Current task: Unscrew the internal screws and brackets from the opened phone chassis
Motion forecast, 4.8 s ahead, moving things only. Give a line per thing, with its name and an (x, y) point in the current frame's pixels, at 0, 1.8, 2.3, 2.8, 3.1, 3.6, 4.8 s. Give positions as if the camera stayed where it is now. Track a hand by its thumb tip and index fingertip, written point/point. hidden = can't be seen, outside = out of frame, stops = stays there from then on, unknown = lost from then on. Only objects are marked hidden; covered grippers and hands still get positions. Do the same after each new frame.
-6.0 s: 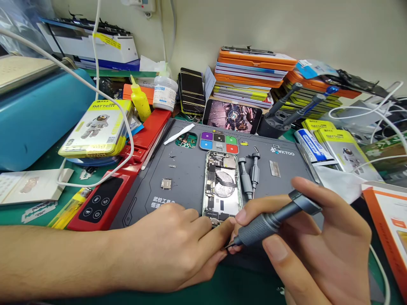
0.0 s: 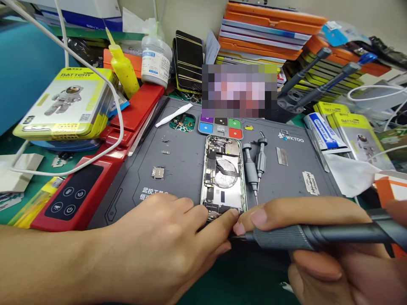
grey precision screwdriver: hidden (323, 215) (300, 206) (298, 203) (296, 201) (294, 200) (284, 204)

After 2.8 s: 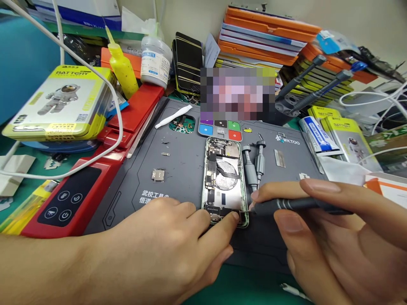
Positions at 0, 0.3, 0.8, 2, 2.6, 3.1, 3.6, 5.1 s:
grey precision screwdriver: (299, 205) (297, 203) (296, 203) (290, 207) hidden hidden (283, 206) (286, 207)
left hand: (229, 249)/(239, 218) (229, 252)/(238, 220) (228, 249)/(237, 218) (227, 241)/(239, 216) (230, 248)/(240, 218) (229, 249)/(238, 218) (232, 248)/(239, 220) (224, 248)/(241, 221)

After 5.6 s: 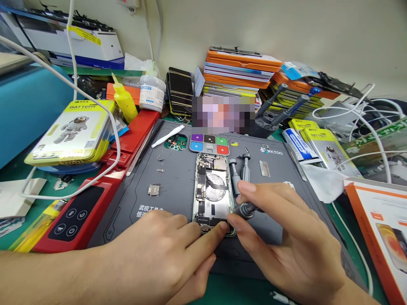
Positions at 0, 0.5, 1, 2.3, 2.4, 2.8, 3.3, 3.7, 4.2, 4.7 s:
grey precision screwdriver: (247, 209) (250, 206) (247, 203) (238, 206) (238, 206) (240, 205) (238, 206) (236, 207) (260, 207) (255, 218)
left hand: (212, 250)/(227, 227) (208, 254)/(226, 230) (213, 254)/(226, 236) (218, 257)/(222, 233) (218, 257)/(221, 236) (219, 260)/(222, 235) (217, 259)/(224, 231) (217, 259)/(222, 233) (210, 266)/(227, 233) (209, 269)/(227, 237)
right hand: (241, 210)/(235, 186) (242, 217)/(244, 183) (252, 197)/(254, 161) (245, 199)/(245, 166) (244, 199)/(244, 166) (246, 197)/(247, 164) (244, 197)/(242, 164) (244, 217)/(252, 164) (246, 217)/(254, 187) (240, 229)/(260, 197)

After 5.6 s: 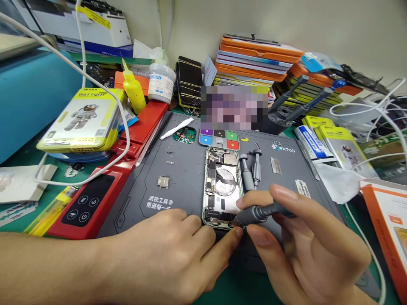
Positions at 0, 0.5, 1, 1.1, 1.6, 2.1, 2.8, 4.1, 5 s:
grey precision screwdriver: (263, 213) (257, 221) (250, 230) (251, 227) (252, 225) (247, 227) (291, 178) (278, 189) (275, 192)
small square metal bracket: (163, 181) (163, 181) (163, 181) (163, 181) (163, 181) (163, 181) (163, 181) (166, 186) (183, 216)
left hand: (219, 260)/(239, 230) (220, 262)/(242, 230) (222, 262)/(239, 235) (221, 261)/(240, 235) (223, 259)/(240, 232) (220, 260)/(232, 241) (217, 257)/(241, 230) (160, 197)/(162, 185) (179, 219)/(182, 211)

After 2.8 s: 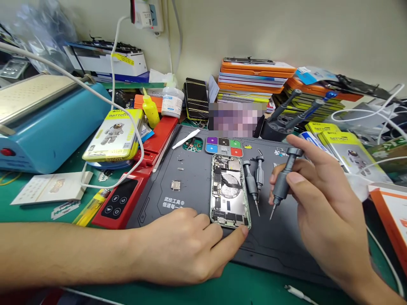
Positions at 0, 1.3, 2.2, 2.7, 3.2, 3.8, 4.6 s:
grey precision screwdriver: (284, 180) (276, 191) (274, 194) (271, 194) (267, 179) (244, 220) (240, 221)
small square metal bracket: (176, 185) (178, 188) (194, 214) hidden hidden (222, 203) (221, 204)
left hand: (224, 252)/(245, 228) (174, 197)/(175, 188) (191, 216)/(193, 209) (218, 203)/(216, 197) (220, 220)/(219, 201) (205, 231)/(218, 211) (207, 228)/(216, 212)
right hand: (287, 173)/(285, 140) (276, 175)/(261, 160) (273, 175)/(257, 162) (270, 177)/(253, 164) (265, 182)/(255, 168) (250, 211)/(227, 198) (254, 210)/(224, 198)

